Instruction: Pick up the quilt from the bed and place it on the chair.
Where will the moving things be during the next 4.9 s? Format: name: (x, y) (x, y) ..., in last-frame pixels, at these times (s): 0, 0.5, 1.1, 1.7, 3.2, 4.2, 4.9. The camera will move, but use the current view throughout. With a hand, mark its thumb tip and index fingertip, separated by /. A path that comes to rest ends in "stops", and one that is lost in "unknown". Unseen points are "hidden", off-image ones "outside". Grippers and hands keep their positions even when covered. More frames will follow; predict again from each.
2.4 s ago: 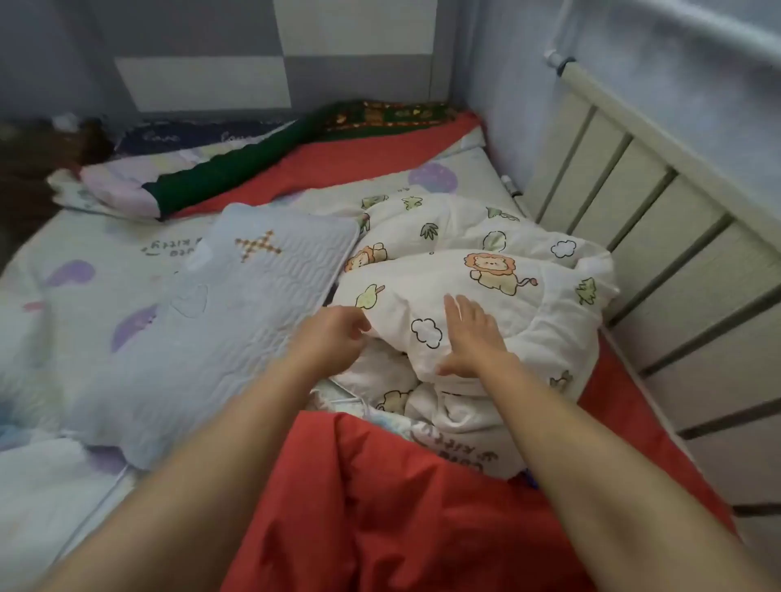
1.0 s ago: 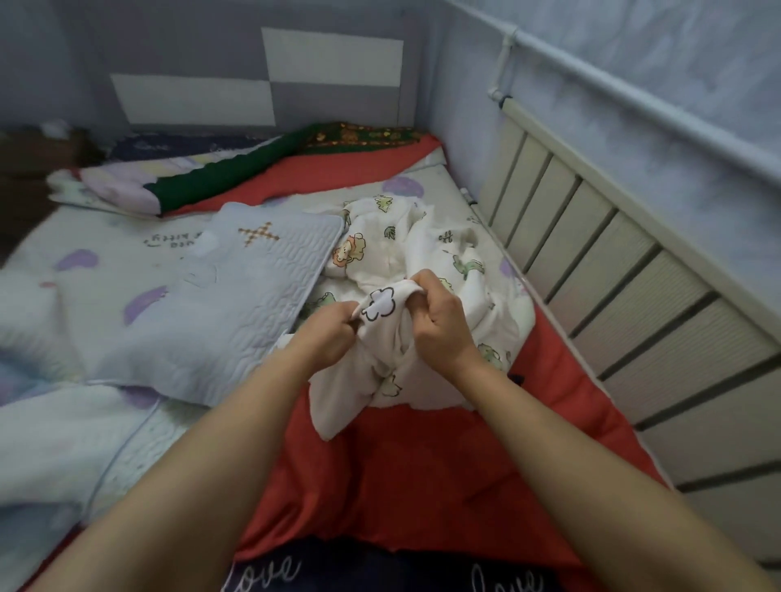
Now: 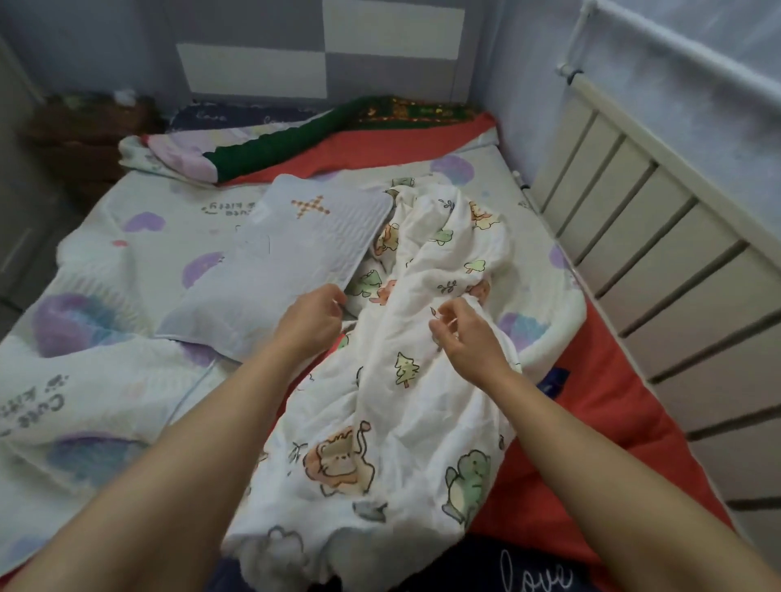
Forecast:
white cartoon animal quilt: (390, 366) (418, 325) (419, 327) (403, 416) (406, 376) (398, 390) (343, 426)
left hand: (326, 317)/(344, 301) (381, 307)/(371, 299) (383, 317)/(389, 312) (336, 343)/(351, 340) (360, 303)/(339, 303) (363, 324)/(353, 338) (252, 294)/(240, 332)
right hand: (432, 317)/(440, 313) (428, 282)/(460, 273) (447, 312)/(448, 297) (470, 360)/(471, 368) (425, 347)/(457, 290) (416, 335)/(417, 341) (382, 327)/(386, 330)

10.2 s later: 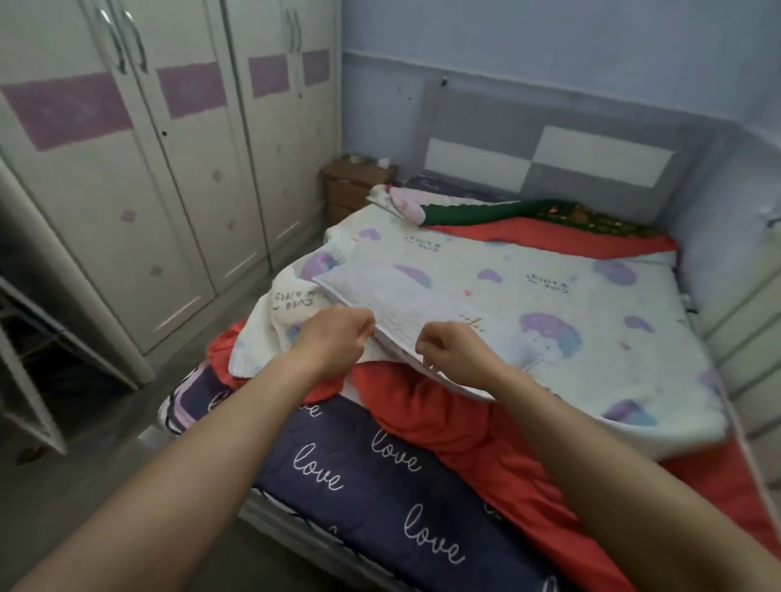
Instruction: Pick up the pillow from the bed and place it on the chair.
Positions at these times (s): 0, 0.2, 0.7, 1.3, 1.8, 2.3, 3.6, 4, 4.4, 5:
pale lavender quilted pillow: (409, 317) (409, 317) (409, 317) (409, 317) (425, 333) (433, 330) outside hidden hidden hidden
left hand: (367, 326)/(367, 333) (396, 305)/(402, 311) (427, 300)/(432, 302) (432, 318)/(405, 303) (436, 326)/(394, 314) (411, 317)/(398, 305) outside unknown
right hand: (426, 347)/(425, 357) (456, 329)/(452, 337) (487, 318)/(483, 324) (470, 307)/(475, 305) (451, 323)/(473, 311) (465, 309)/(473, 311) outside unknown

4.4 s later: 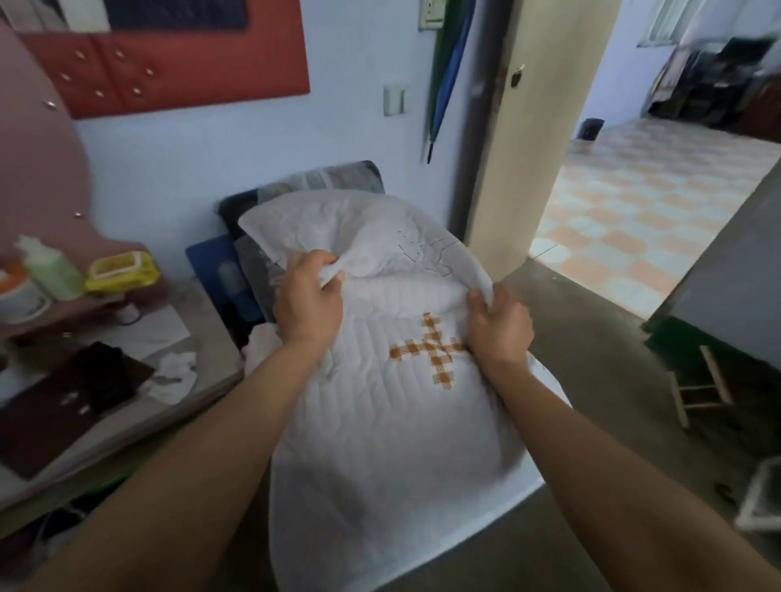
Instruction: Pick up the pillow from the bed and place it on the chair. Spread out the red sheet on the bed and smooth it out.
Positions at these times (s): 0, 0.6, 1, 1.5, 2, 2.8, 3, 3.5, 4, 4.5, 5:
pale lavender quilted pillow: (390, 372) (308, 307) (309, 303) (309, 303) hidden hidden hidden hidden hidden hidden hidden
left hand: (336, 270)/(335, 263) (307, 311)/(305, 295) (326, 301)/(326, 293) (444, 325)/(443, 339) outside unknown
right hand: (478, 291)/(486, 305) (360, 320)/(366, 311) (368, 326)/(375, 319) (496, 370)/(493, 375) unknown

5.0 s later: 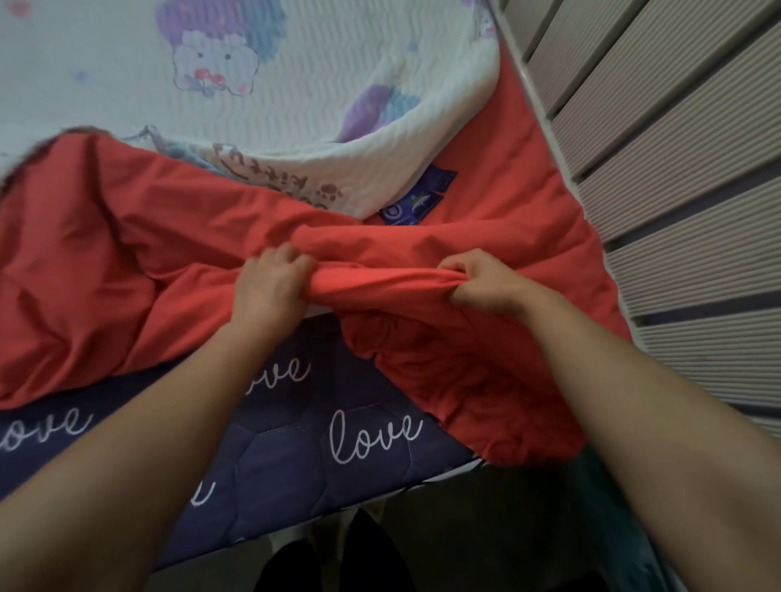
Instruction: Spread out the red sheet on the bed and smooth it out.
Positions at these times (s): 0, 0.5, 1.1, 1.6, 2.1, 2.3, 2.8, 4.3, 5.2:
red bed sheet: (366, 275) (368, 262) (348, 251) (345, 247) (351, 240) (355, 232) (339, 227) (371, 356) (410, 340)
left hand: (295, 296)/(310, 266) (310, 242)/(296, 212) (296, 294)/(315, 224) (295, 242)/(320, 211) (301, 299)/(314, 222) (313, 262)/(311, 233) (313, 255)/(287, 206) (338, 520)/(344, 494) (480, 487)/(455, 445)
right hand: (457, 300)/(438, 295) (461, 258)/(475, 228) (366, 335)/(416, 247) (367, 363)/(376, 313) (430, 248)/(420, 240) (439, 203)/(434, 216) (419, 252)/(411, 213) (468, 493)/(453, 474) (593, 421)/(582, 432)

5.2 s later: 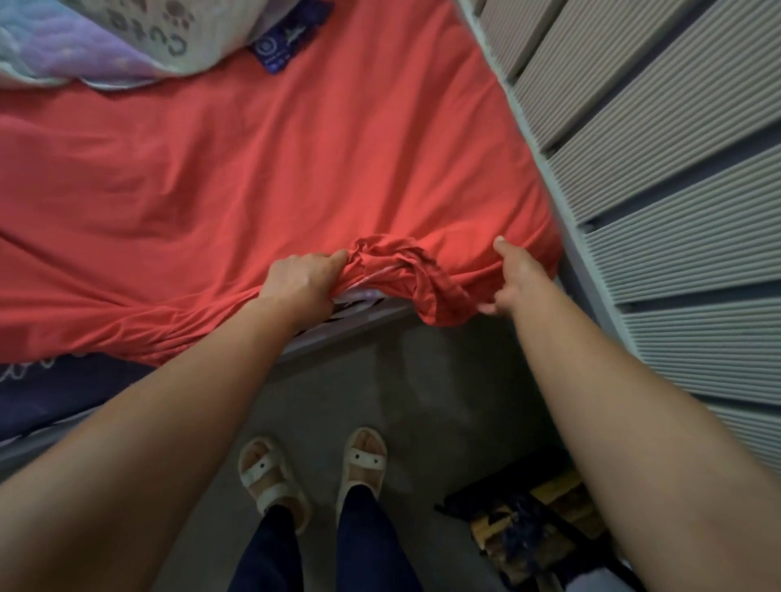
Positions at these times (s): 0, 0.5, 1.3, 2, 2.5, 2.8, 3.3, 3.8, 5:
red bed sheet: (305, 189) (323, 187) (338, 210) (307, 187) stops
white and purple kitty-print mat: (122, 37) (122, 37) (122, 37) (122, 37) (122, 37) (122, 37) (122, 37) outside outside
left hand: (366, 297)/(342, 266) (365, 304)/(383, 277) (406, 353)/(410, 305) (273, 298)/(297, 282) outside/(30, 329) outside outside outside unknown
right hand: (489, 233)/(489, 260) (513, 234)/(526, 235) (558, 291)/(590, 276) (425, 267)/(401, 258) (161, 283)/(143, 280) outside outside outside outside

